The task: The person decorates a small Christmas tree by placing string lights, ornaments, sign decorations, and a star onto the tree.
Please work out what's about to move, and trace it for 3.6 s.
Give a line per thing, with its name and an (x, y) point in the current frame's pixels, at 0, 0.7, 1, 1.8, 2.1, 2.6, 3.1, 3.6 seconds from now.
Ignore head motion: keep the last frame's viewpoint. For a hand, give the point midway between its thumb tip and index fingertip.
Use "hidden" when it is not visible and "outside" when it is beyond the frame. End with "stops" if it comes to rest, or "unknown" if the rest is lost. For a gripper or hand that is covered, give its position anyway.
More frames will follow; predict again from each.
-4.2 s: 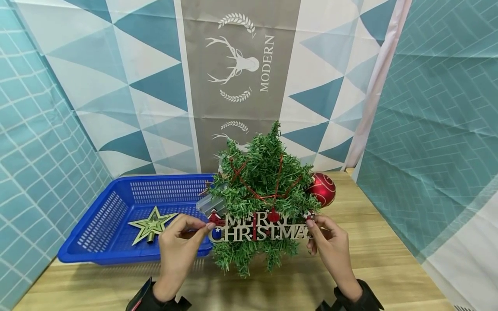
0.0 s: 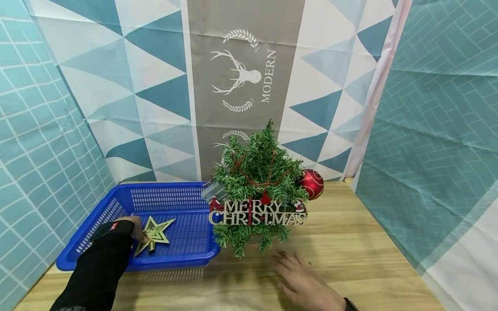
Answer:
gold star tree topper: (154, 233) (155, 220) (156, 212) (189, 237) (239, 262) (262, 247) (277, 115) hidden
right hand: (270, 280) (270, 281) (272, 280) (266, 277) (256, 287) (273, 278) (285, 156) unknown

